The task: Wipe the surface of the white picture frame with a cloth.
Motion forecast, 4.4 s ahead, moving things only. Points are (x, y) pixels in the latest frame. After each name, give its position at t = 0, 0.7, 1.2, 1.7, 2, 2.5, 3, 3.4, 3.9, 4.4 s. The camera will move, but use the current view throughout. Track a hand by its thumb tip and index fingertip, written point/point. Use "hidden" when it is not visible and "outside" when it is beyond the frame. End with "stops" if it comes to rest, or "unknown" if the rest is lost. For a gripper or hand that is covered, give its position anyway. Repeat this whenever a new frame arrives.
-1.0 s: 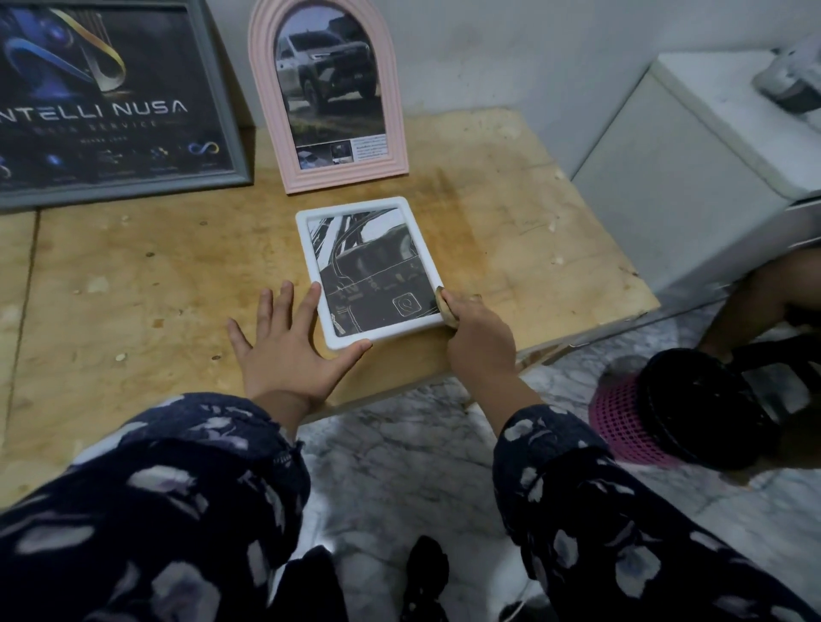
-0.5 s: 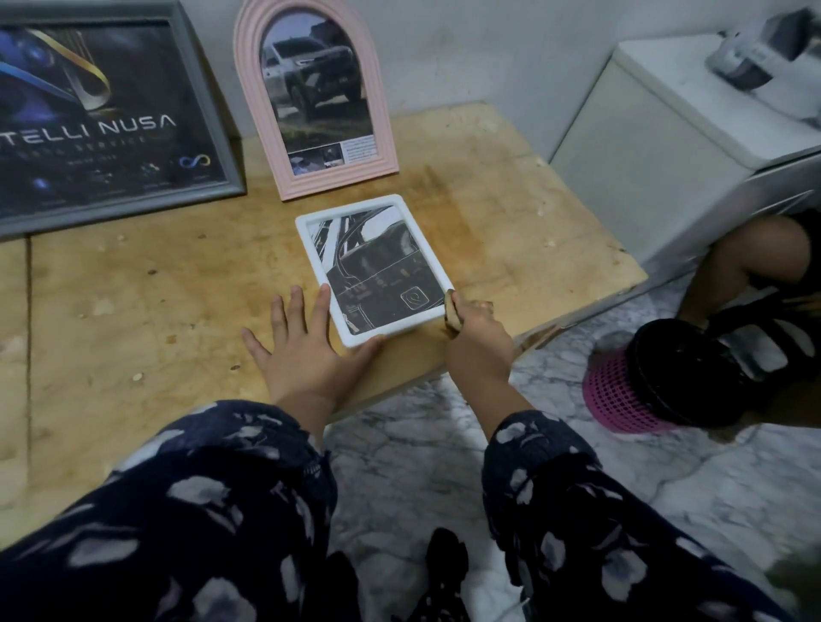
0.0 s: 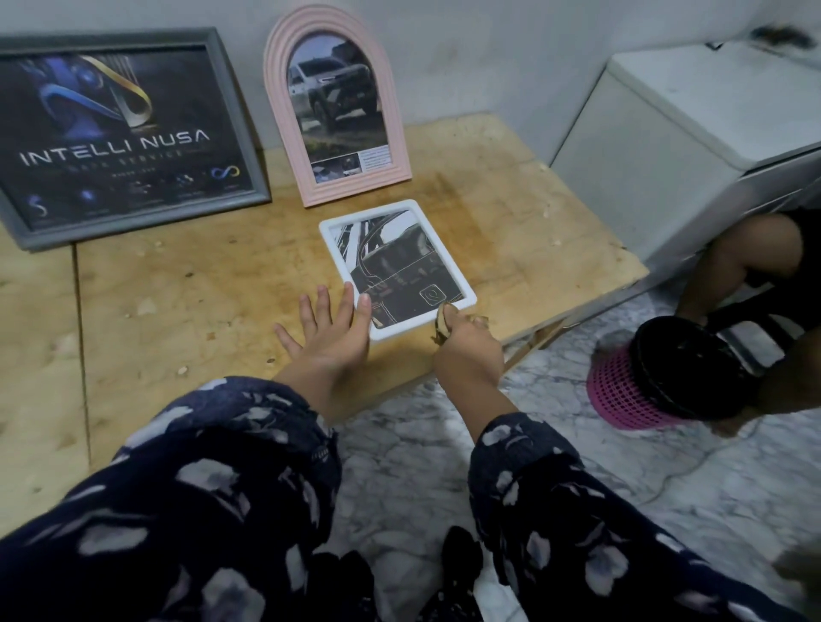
white picture frame: (396, 269) (396, 269) (396, 269) (385, 265) (286, 265) outside outside outside (315, 115) (477, 76)
stained yellowish-brown cloth: (441, 326) (369, 348) (405, 290) (438, 239) (349, 224) (20, 257) outside outside outside hidden
left hand: (367, 299)/(349, 283) (356, 284)/(336, 284) (338, 294)/(328, 288) (343, 267)/(329, 278) (213, 296)/(212, 293) outside outside outside (250, 111)/(261, 136) (430, 24)/(464, 85)
right hand: (456, 350)/(449, 310) (378, 340)/(374, 337) unknown

